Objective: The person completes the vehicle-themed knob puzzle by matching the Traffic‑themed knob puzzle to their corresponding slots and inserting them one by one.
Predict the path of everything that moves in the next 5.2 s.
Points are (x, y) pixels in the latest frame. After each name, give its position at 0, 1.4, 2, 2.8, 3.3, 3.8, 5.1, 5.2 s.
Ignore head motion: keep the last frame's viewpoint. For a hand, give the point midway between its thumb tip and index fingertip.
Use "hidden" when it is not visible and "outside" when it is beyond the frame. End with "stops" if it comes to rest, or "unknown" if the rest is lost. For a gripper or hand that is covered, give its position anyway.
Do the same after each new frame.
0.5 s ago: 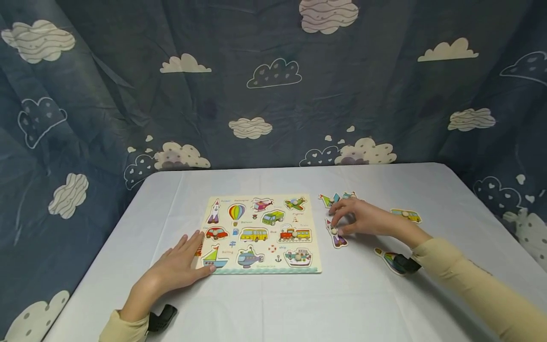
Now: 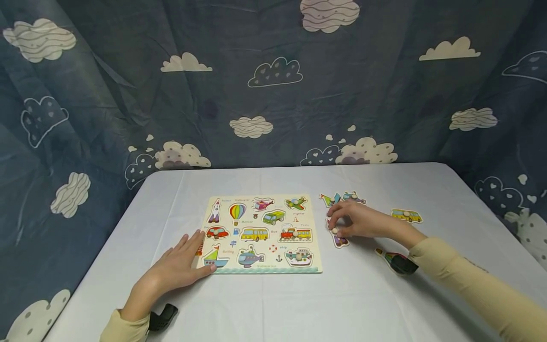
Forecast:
rocket puzzle piece: (338, 235) (304, 231) (287, 225) (267, 214) (256, 207) (240, 204) (211, 214) (211, 214)
right hand: (341, 233) (309, 228) (293, 218) (274, 210) (264, 204) (248, 200) (221, 210) (220, 211)

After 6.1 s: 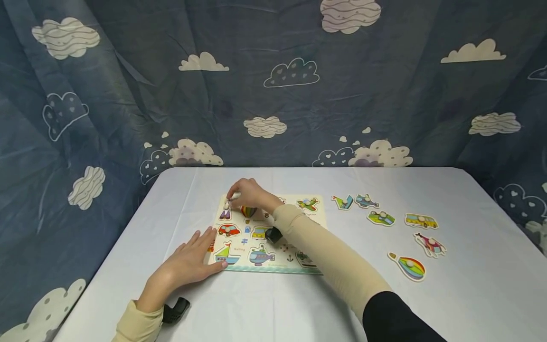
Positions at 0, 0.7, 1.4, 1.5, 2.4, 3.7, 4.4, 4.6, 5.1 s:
right hand: (237, 202) (251, 193) (285, 198) (292, 201) (366, 215) (431, 238) (419, 263) (420, 268) (417, 269)

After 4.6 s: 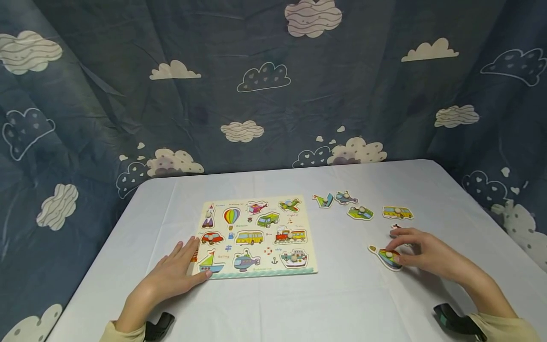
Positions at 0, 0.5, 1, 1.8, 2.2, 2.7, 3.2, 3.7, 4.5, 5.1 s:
rainbow hot-air balloon puzzle piece: (388, 257) (388, 257) (387, 249) (371, 239) (347, 233) (323, 228) (300, 221) (276, 217) (241, 211) (230, 215)
right hand: (394, 255) (393, 256) (391, 248) (374, 239) (352, 235) (329, 227) (307, 221) (283, 216) (248, 209) (238, 212)

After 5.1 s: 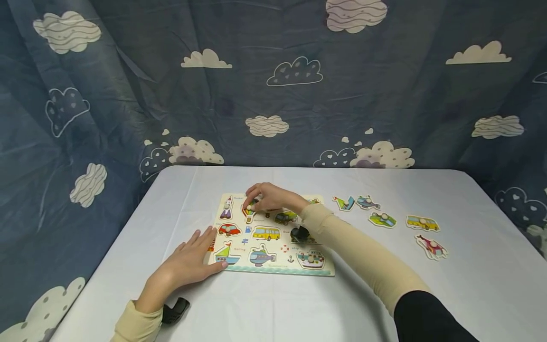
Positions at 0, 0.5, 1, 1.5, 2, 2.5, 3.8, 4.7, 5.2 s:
right hand: (257, 207) (255, 209) (255, 210) (258, 206) (272, 196) (299, 194) (393, 204) (437, 225) (441, 242)

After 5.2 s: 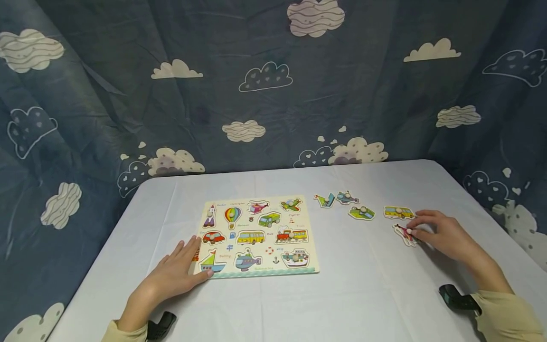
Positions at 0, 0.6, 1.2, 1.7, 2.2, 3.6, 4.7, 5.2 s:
pink helicopter puzzle piece: (408, 235) (407, 235) (408, 234) (394, 222) (383, 221) (326, 217) (275, 202) (258, 203)
right hand: (415, 229) (412, 232) (414, 231) (402, 221) (392, 222) (335, 215) (284, 202) (270, 200)

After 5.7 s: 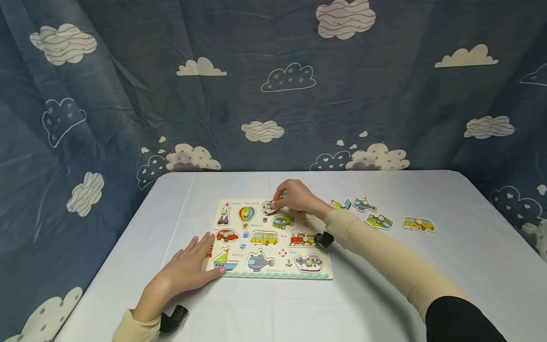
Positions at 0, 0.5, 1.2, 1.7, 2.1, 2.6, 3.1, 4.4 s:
right hand: (281, 204) (280, 208) (283, 205) (303, 201) (321, 202) (344, 200) (351, 204) (348, 209)

